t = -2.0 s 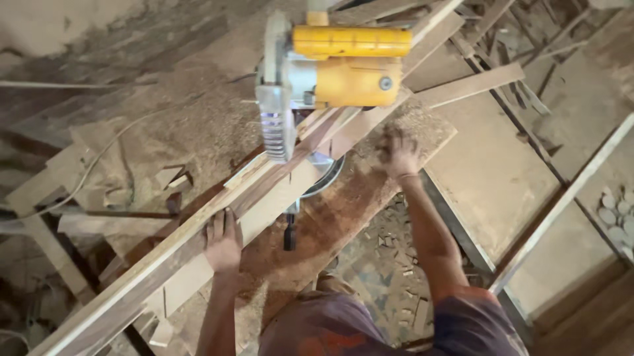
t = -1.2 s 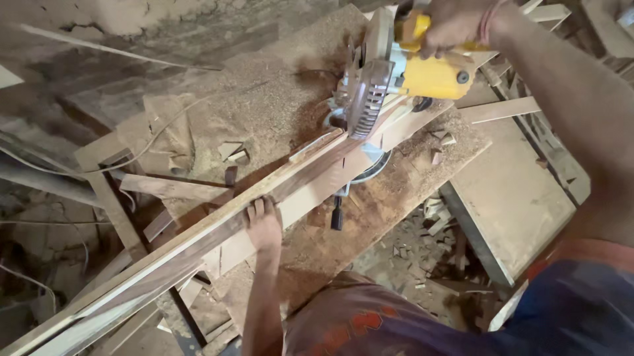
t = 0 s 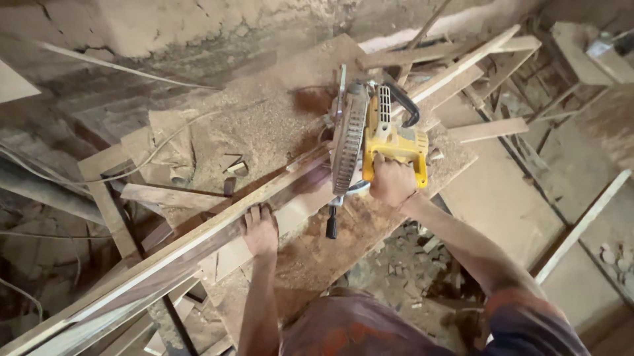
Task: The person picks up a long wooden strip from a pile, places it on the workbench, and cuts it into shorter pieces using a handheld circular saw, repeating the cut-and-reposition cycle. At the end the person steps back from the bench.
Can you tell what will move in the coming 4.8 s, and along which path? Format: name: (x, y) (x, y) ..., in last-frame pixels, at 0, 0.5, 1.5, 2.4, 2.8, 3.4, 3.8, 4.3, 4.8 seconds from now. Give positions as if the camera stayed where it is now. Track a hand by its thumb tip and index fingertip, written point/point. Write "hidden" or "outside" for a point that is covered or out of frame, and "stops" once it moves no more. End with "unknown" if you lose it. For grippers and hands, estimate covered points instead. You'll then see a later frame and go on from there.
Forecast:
yellow miter saw: (374, 138) (390, 96) (389, 96) (378, 126) (375, 138) (373, 137) (388, 102) (389, 96) (387, 96)
long wooden strip: (203, 251) (208, 265) (210, 247) (206, 248) (207, 248) (208, 249) (211, 256) (210, 260) (200, 254)
left hand: (270, 211)/(262, 203) (292, 227)/(276, 213) (275, 210)/(267, 202) (282, 206)/(275, 197) (283, 207)/(276, 198) (282, 206)/(275, 198) (305, 218)/(287, 208) (286, 211)/(277, 202) (270, 215)/(262, 208)
right hand: (378, 175)/(377, 162) (403, 70)/(405, 50) (397, 78)/(396, 61) (392, 155)/(388, 141) (378, 172)/(379, 153) (376, 177)/(377, 158) (396, 79)/(397, 66) (405, 69)/(400, 53) (404, 73)/(414, 70)

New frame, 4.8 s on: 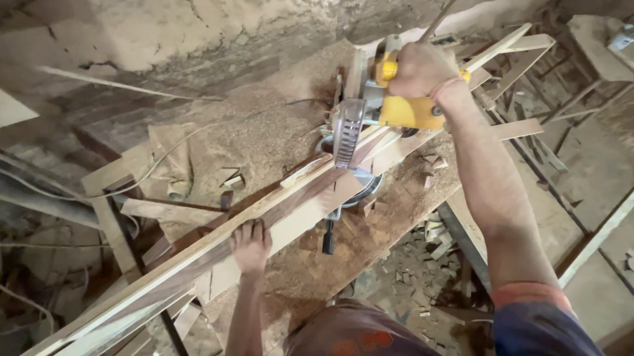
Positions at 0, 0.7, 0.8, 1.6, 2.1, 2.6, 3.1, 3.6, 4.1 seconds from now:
yellow miter saw: (381, 109) (375, 127) (374, 128) (370, 152) (369, 155) (378, 121) (379, 113) (380, 114) (375, 122)
left hand: (267, 229)/(259, 222) (277, 222)/(269, 214) (278, 221)/(269, 213) (276, 221)/(268, 214) (278, 221)/(270, 212) (298, 233)/(283, 220) (276, 222)/(271, 207) (269, 225)/(262, 216) (278, 221)/(271, 211)
right hand: (396, 87)/(407, 82) (383, 122)/(391, 108) (386, 131)/(386, 113) (369, 186)/(371, 172) (364, 195)/(368, 172) (376, 101)/(395, 92) (393, 81)/(396, 70) (394, 87)/(397, 75) (386, 115)/(390, 99)

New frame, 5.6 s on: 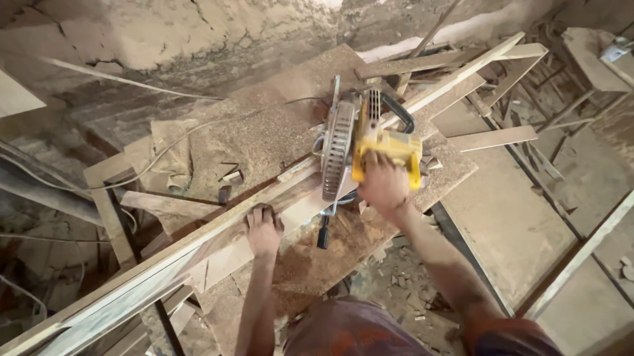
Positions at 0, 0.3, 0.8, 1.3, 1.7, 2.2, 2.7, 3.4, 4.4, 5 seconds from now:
yellow miter saw: (365, 144) (371, 118) (373, 115) (373, 115) (370, 117) (369, 122) (364, 136) (363, 153) (375, 108) (376, 108)
long wooden strip: (198, 259) (201, 261) (201, 261) (200, 254) (199, 257) (194, 254) (195, 257) (196, 257) (212, 258) (201, 259)
left hand: (279, 216)/(270, 207) (295, 227)/(278, 212) (272, 215)/(264, 202) (266, 222)/(256, 213) (272, 216)/(263, 208) (276, 216)/(264, 206) (275, 218)/(265, 207) (275, 218)/(267, 208) (274, 216)/(265, 211) (269, 220)/(259, 215)
right hand: (368, 179)/(369, 159) (366, 98)/(388, 92) (386, 86)/(388, 78) (388, 93)/(391, 84) (374, 109)/(388, 99) (376, 124)/(382, 105) (373, 160)/(375, 150) (358, 189)/(364, 169) (388, 81)/(389, 67) (391, 81)/(393, 68)

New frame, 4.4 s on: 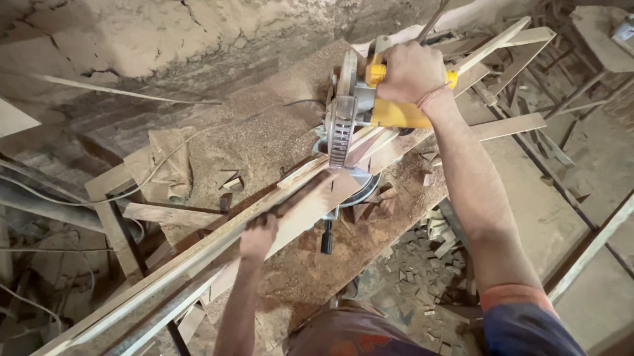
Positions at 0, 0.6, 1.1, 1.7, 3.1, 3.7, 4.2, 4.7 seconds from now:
yellow miter saw: (373, 111) (374, 110) (373, 113) (365, 139) (374, 105) stops
long wooden strip: (216, 267) (205, 270) (203, 269) (201, 272) (206, 277) (201, 269) (208, 266) (200, 276)
left hand: (277, 221)/(267, 217) (272, 227)/(261, 223) (284, 215)/(273, 211) (285, 216)/(274, 210) (295, 228)/(290, 215) (278, 216)/(274, 210) (282, 218)/(276, 212) (269, 229)/(258, 220)
right hand: (386, 82)/(386, 68) (389, 82)/(391, 68) (384, 87)/(394, 75) (374, 158)/(376, 155) (384, 73)/(391, 58) (387, 77)/(392, 63) stops

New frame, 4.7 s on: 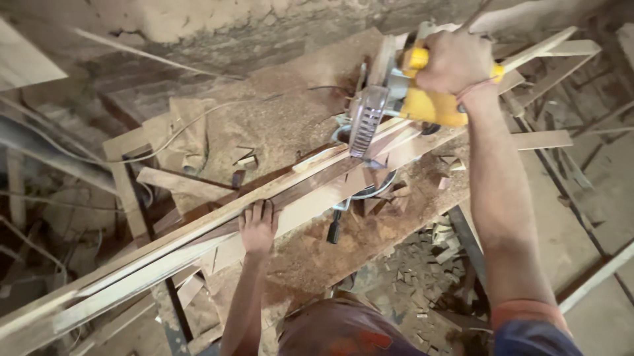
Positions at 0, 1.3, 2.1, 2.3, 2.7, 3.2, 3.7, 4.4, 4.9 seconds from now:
yellow miter saw: (403, 102) (388, 139) (399, 110) (402, 107) (401, 106) (401, 107) (400, 111) (388, 140) (385, 148)
long wooden strip: (206, 247) (207, 239) (220, 244) (220, 248) (213, 243) (212, 239) (213, 236) (211, 239) (208, 238)
left hand: (278, 211)/(269, 201) (283, 203)/(277, 194) (313, 221)/(296, 205) (305, 219)/(297, 207) (283, 207)/(279, 196) (280, 210)/(274, 199) (289, 202)/(284, 194) stops
right hand: (421, 73)/(428, 57) (380, 171)/(388, 161) (404, 93)/(424, 82) (417, 77)/(424, 62) (419, 81)/(424, 65) (420, 79)/(426, 67) (415, 87)/(422, 76) (389, 172)/(390, 152) (378, 185)/(383, 169)

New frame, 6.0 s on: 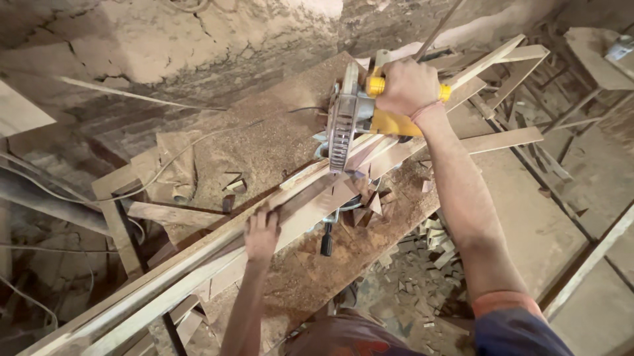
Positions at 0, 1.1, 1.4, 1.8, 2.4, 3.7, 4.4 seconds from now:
yellow miter saw: (372, 121) (367, 129) (365, 142) (364, 153) (366, 136) (368, 124) (366, 147)
long wooden strip: (208, 265) (208, 262) (208, 262) (208, 263) (211, 263) (222, 252) (223, 252)
left hand: (279, 225)/(273, 212) (286, 216)/(275, 211) (286, 218)/(276, 212) (286, 218)/(277, 211) (295, 222)/(282, 213) (284, 219)/(279, 214) (287, 215)/(281, 214)
right hand: (384, 90)/(385, 80) (372, 127)/(382, 117) (352, 168)/(373, 154) (364, 184)/(370, 175) (377, 148)/(376, 143) (358, 114)/(387, 101) (364, 172)/(373, 163)

